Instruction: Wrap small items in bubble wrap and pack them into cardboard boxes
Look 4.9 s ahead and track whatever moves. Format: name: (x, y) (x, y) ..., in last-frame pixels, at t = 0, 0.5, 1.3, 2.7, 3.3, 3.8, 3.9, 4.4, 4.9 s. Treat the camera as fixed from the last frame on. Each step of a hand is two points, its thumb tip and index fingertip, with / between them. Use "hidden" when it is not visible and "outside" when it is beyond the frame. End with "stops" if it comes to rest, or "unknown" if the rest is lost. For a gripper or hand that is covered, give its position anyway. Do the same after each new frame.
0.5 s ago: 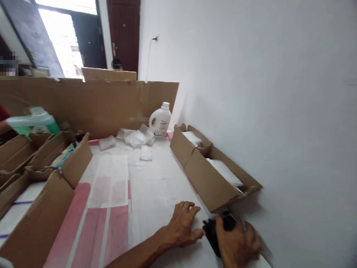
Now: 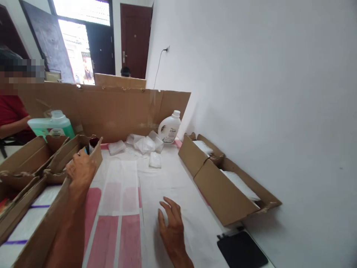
cardboard box with colorful packets: (78, 156) (108, 163) (132, 178) (130, 190) stops
bubble wrap sheet: (145, 144) (151, 143) (165, 150) outside outside outside outside outside outside
left hand: (94, 158)/(87, 153) (110, 171)/(116, 166) (119, 196)/(133, 190) outside outside/(134, 248) outside outside outside outside
right hand: (162, 208)/(159, 201) (148, 150)/(148, 141) (170, 139)/(168, 141) (193, 247)/(189, 248) outside/(150, 233) outside outside outside outside

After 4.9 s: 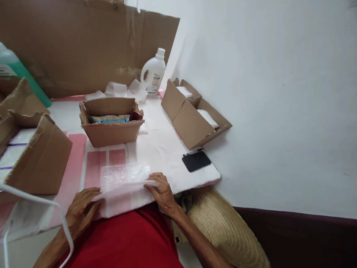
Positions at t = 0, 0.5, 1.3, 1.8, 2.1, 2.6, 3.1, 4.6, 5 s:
bubble wrap sheet: (126, 182) (128, 177) (127, 176) (129, 175) (129, 183) (128, 180) (126, 180) (117, 177) (120, 175)
left hand: (98, 202)/(102, 197) (105, 189)/(104, 184) (117, 196)/(123, 187) (111, 193)/(118, 189) (123, 213)/(127, 198) (116, 200)/(117, 198) (120, 201)/(122, 191) (122, 195)/(126, 180) (114, 189)/(120, 181)
right hand: (146, 186)/(145, 184) (146, 177)/(148, 180) (135, 193)/(143, 171) (122, 195)/(118, 185) (133, 201)/(127, 198) (143, 194)/(139, 194) (142, 184)/(139, 184) (119, 190)/(120, 171) (121, 191)/(119, 174)

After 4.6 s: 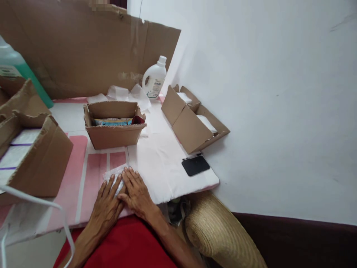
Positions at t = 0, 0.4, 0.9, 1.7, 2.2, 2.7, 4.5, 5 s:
cardboard box with colorful packets: (114, 127) (114, 127) (114, 127) (114, 127) (118, 130) (158, 128) (183, 135) (183, 135)
cardboard box with white and purple packs: (32, 155) (32, 155) (32, 155) (32, 155) (32, 155) hidden (33, 152) (88, 130)
bubble wrap sheet: (117, 179) (121, 177) (139, 113) (188, 129) stops
bubble wrap sheet: (144, 133) (144, 133) hidden hidden hidden hidden (140, 124) (152, 128)
left hand: (122, 197)/(126, 183) (115, 191)/(121, 183) (107, 143)/(94, 122) (84, 140)/(73, 128) (91, 144)/(93, 137) (134, 121)/(138, 120) (49, 153)/(44, 144) (99, 141)/(107, 140)
right hand: (119, 192)/(121, 173) (121, 194)/(120, 176) (140, 103)/(135, 103) (128, 105)/(127, 98) (141, 140)/(139, 133) (164, 154)/(179, 143) (139, 128)/(137, 127) (161, 122)/(158, 127)

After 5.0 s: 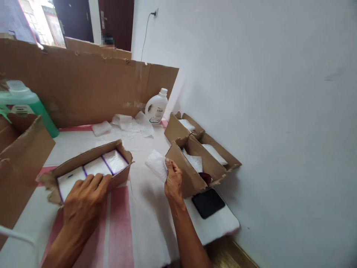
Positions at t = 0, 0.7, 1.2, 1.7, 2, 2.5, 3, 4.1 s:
cardboard box with white and purple packs: (89, 175) (112, 173) stops
bubble wrap sheet: (157, 165) (125, 232) (119, 232) (135, 230) (130, 240) (125, 255) (136, 238) (128, 249)
left hand: (100, 187)/(108, 182) (124, 241)/(122, 236) (99, 245)/(100, 241) (113, 252)/(102, 227) (119, 260)/(124, 262) outside (119, 237)/(123, 215) outside/(109, 267)
right hand: (166, 160)/(162, 163) (128, 246)/(124, 235) (141, 232)/(139, 234) (142, 253)/(148, 244) (146, 248)/(154, 246) (147, 210)/(151, 215) (109, 253)/(118, 217) (162, 265)/(151, 244)

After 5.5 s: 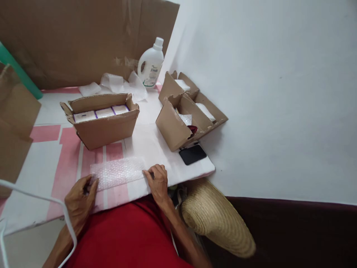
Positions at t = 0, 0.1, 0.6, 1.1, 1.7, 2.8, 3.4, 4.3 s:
bubble wrap sheet: (118, 173) (117, 172) (117, 171) (118, 170) (120, 171) (132, 167) (141, 166) (137, 189)
left hand: (97, 181)/(93, 176) (96, 181)/(90, 172) (107, 196)/(111, 185) (107, 193)/(112, 184) (99, 189)/(92, 196) (124, 181)/(124, 176) (137, 175)/(130, 167) (123, 194)/(129, 190)
right hand: (145, 169)/(148, 176) (145, 169)/(148, 176) (143, 172)/(141, 166) (130, 185)/(129, 177) (114, 193)/(111, 184) (129, 185)/(125, 178) (132, 181)/(130, 180) (150, 189)/(145, 189)

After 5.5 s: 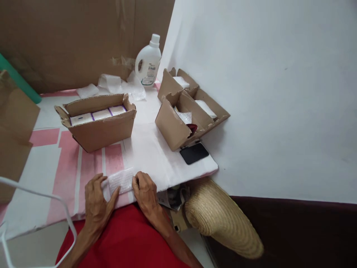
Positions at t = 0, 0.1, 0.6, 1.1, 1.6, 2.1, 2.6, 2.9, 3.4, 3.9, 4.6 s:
cardboard box with white and purple packs: (99, 122) (99, 122) (99, 122) (99, 122) (99, 122) (99, 122) (78, 129) (85, 129) (133, 106) (142, 97) (161, 92)
bubble wrap sheet: (120, 182) (121, 182) (123, 179) (95, 94) (80, 112) (72, 98) stops
left hand: (117, 187)/(108, 178) (118, 190)/(116, 177) (117, 192)/(124, 183) (86, 143)/(73, 123) (84, 139)/(83, 129) (73, 143)/(45, 128) (72, 148)/(62, 143) (78, 150)/(66, 145) (120, 113)/(113, 108) (136, 104)/(120, 98) (154, 103)/(150, 96)
right hand: (136, 178)/(134, 183) (135, 178)/(134, 182) (130, 192)/(127, 181) (127, 112)/(121, 114) (101, 121)/(104, 122) (122, 91)/(120, 98) (119, 129)/(116, 121) (124, 133)/(123, 121) (147, 125)/(157, 115) (151, 120)/(161, 110) (153, 124)/(159, 116)

